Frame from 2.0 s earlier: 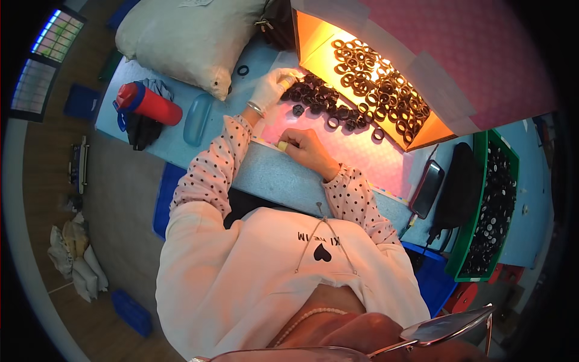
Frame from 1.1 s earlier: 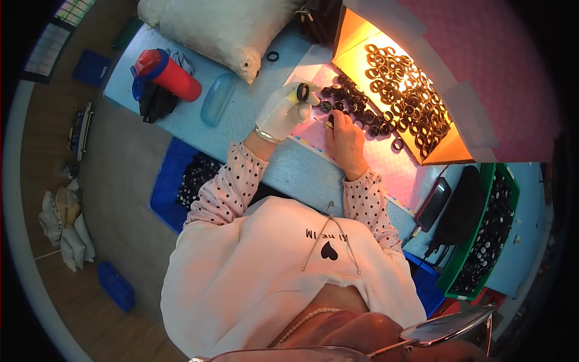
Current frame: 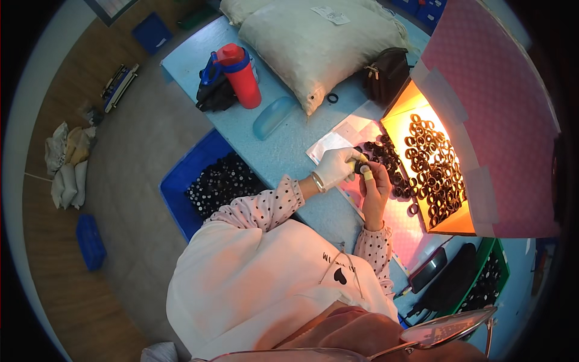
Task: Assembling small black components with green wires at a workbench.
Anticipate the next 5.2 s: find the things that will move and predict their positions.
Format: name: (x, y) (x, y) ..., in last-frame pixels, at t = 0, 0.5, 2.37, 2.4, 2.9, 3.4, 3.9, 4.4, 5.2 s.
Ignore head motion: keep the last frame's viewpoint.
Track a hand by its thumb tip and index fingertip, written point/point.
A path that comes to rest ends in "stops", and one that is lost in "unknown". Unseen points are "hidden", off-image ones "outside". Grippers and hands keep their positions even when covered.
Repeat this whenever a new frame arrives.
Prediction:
black plastic ring case: (359, 167) (356, 160) (346, 161) (347, 162) (350, 166) (342, 175) (345, 178) (335, 178) (331, 173)
round black watch module: (365, 169) (375, 163) (364, 157) (364, 157) (372, 160) (360, 171) (375, 169) (361, 170) (355, 166)
thin metal pick tool: hidden hidden (353, 169) (353, 169) (356, 172) (349, 180) (349, 182) (340, 184) (330, 182)
left hand: (353, 167)/(363, 161) (355, 165)/(363, 152) (350, 166)/(356, 155) (350, 167)/(356, 155) (352, 173)/(363, 162) (343, 183)/(348, 173) (348, 174)/(348, 181) (339, 166)/(340, 182) (332, 158)/(337, 174)
right hand: (368, 171)/(366, 165) (364, 170)/(366, 167) (360, 176)/(355, 172) (359, 176)/(354, 172) (358, 178)/(354, 177) (358, 184)/(360, 186) (351, 187)/(349, 188) (344, 193)/(349, 192) (331, 187)/(341, 195)

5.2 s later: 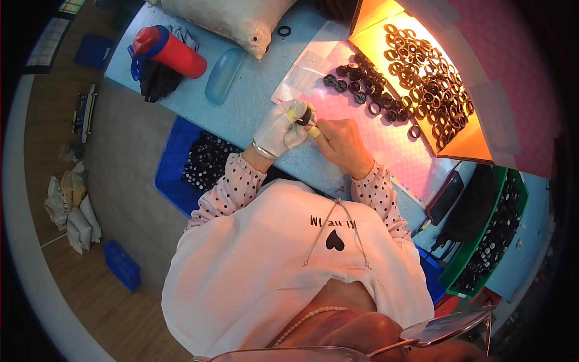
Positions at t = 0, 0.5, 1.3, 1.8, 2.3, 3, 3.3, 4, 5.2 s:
black plastic ring case: (305, 117) (308, 113) (310, 111) (309, 109) (306, 102) (318, 111) (315, 115) hidden hidden
round black watch module: (304, 117) (308, 113) (309, 111) (309, 109) (306, 102) (318, 111) (315, 115) hidden hidden
thin metal pick tool: (308, 126) (316, 112) (316, 118) (317, 118) (318, 110) (325, 99) (319, 102) (352, 87) (351, 94)
left hand: (300, 100)/(312, 115) (301, 98)/(316, 109) (307, 99)/(318, 110) (305, 98)/(318, 106) (298, 87)/(311, 98) (326, 120)/(324, 98) (323, 122)/(320, 106) (219, 137)/(223, 133) (426, 67)/(424, 64)
right hand: (311, 132)/(325, 137) (318, 119)/(328, 126) (316, 123)/(325, 129) (317, 122)/(327, 129) (323, 117)/(338, 128) (330, 111)/(318, 110) (329, 115)/(316, 126) (366, 96)/(364, 89) (362, 106)/(362, 92)

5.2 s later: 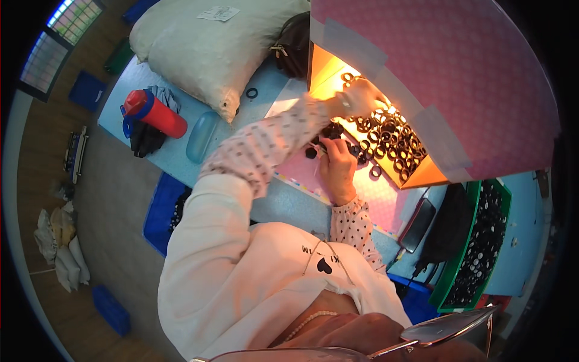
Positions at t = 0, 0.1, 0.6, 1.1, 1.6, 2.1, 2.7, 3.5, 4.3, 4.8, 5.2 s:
black plastic ring case: hidden (360, 99) (303, 141) (307, 148) (308, 154) (288, 147) (296, 157) (287, 168) stops
thin metal pick tool: (315, 146) hidden hidden hidden hidden (304, 149) (307, 160) (299, 172) stops
round black watch module: (322, 147) (326, 145) (310, 149) (310, 151) (308, 154) (285, 148) (291, 159) (284, 168) (282, 172) stops
left hand: (382, 107)/(381, 104) (355, 103)/(361, 99) (303, 144)/(305, 130) (305, 153)/(309, 137) (319, 162)/(312, 143) (294, 151)/(296, 140) (303, 163)/(306, 157) (296, 176)/(294, 166) (294, 180)/(293, 172) (293, 185)/(292, 177) (291, 179)/(294, 175)
right hand: (327, 155)/(324, 142) (327, 147)/(328, 140) (315, 151)/(316, 145) (314, 154)/(316, 149) (318, 150)/(319, 153) (311, 156)/(308, 157) (310, 163)/(312, 166) (302, 177)/(305, 178) (303, 178)/(311, 181) (298, 174)/(302, 175) (298, 177)/(304, 178)

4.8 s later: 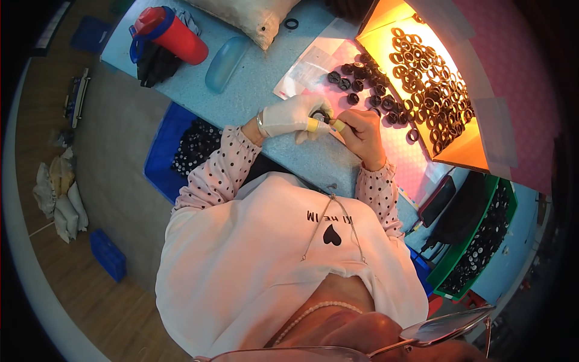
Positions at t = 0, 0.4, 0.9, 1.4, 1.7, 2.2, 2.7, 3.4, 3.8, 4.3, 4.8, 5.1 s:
black plastic ring case: (320, 118) (324, 116) (317, 113) (326, 104) (320, 109) (319, 104) (337, 107) (337, 109) (337, 111) (333, 103) (307, 82) (333, 105)
round black watch module: (318, 118) (322, 116) (316, 113) (325, 104) (319, 109) (319, 104) (337, 107) (337, 109) (337, 111) (333, 103) (307, 82) (333, 105)
left hand: (329, 131)/(327, 122) (330, 124)/(331, 120) (324, 121)/(325, 117) (325, 98)/(334, 105) (320, 97)/(326, 111) (320, 92)/(330, 104) (343, 100)/(345, 109) (341, 103)/(344, 111) (341, 105)/(342, 110) (337, 91)/(338, 105) (309, 71)/(321, 78) (337, 98)/(338, 97)
right hand: (335, 120)/(339, 122) (335, 123)/(339, 126) (333, 117)/(334, 121) (330, 120)/(336, 126) (329, 120)/(334, 126) (332, 111)/(336, 119) (341, 113)/(338, 123) (340, 120)/(338, 123) (340, 116)/(341, 122) (333, 116)/(332, 120) (333, 115)/(332, 118) (338, 113)/(344, 93)

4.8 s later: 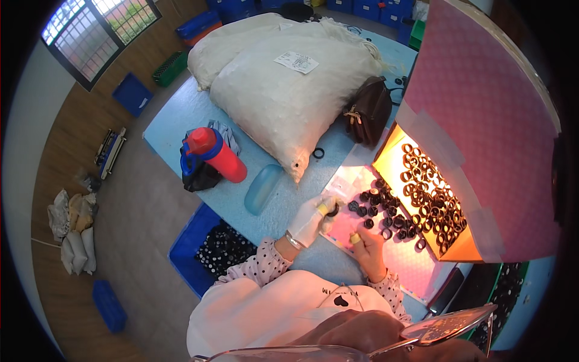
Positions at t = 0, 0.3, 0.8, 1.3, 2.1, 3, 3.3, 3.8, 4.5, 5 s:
black plastic ring case: (332, 210) (353, 228) (353, 227) (348, 234) (360, 231) (353, 221) (351, 225) (325, 242) hidden hidden
thin metal pick tool: hidden hidden hidden hidden hidden (368, 221) hidden hidden hidden (385, 219)
round black watch module: (332, 210) (353, 228) (353, 227) (348, 234) (360, 231) (353, 221) (351, 225) (325, 242) hidden hidden
left hand: (334, 201)/(343, 205) (356, 223)/(357, 220) (357, 234)/(362, 218) (354, 240)/(352, 226) (364, 235)/(368, 221) (355, 227)/(358, 211) (357, 238)/(357, 213) (327, 253)/(341, 228) (231, 249)/(232, 241) (417, 162)/(418, 153)
right hand: (352, 236)/(352, 238) (357, 235)/(362, 218) (360, 234)/(361, 219) (358, 236)/(355, 228) (364, 235)/(365, 228) (359, 230)/(362, 223) (356, 235)/(359, 228) (372, 227)/(370, 222) (402, 227)/(406, 219) (387, 235)/(396, 228)

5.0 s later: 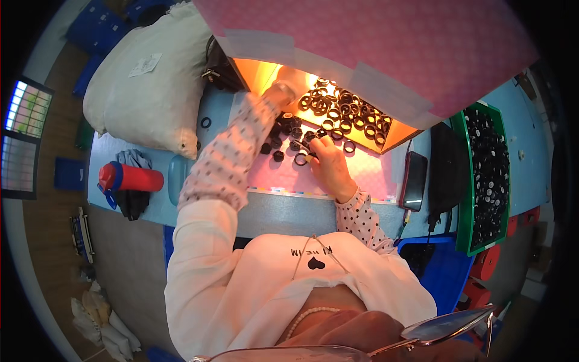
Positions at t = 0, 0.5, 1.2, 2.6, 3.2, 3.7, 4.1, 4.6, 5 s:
black plastic ring case: hidden hidden (289, 139) (297, 161) (297, 160) (286, 165) (276, 168) (281, 172) (285, 181)
thin metal pick tool: (302, 145) (304, 146) hidden hidden hidden hidden (288, 164) (290, 176) (293, 177)
round black watch module: (295, 145) (295, 145) (303, 143) (300, 162) (299, 160) (287, 165) (276, 168) (279, 172) (284, 181)
left hand: (313, 77)/(311, 69) (320, 69)/(317, 64) (285, 139)/(289, 129) (290, 159)/(294, 148) (297, 168)/(292, 150) (294, 166)/(287, 155) (282, 168)/(282, 154) (285, 177)/(286, 162) (287, 176)/(287, 179)
right hand: (315, 159)/(318, 148) (317, 163)/(315, 152) (312, 149)/(307, 142) (303, 155)/(301, 157) (302, 153)/(303, 157) (300, 157)/(300, 162) (297, 168)/(293, 168) (297, 177)/(296, 177) (295, 181)/(297, 180)

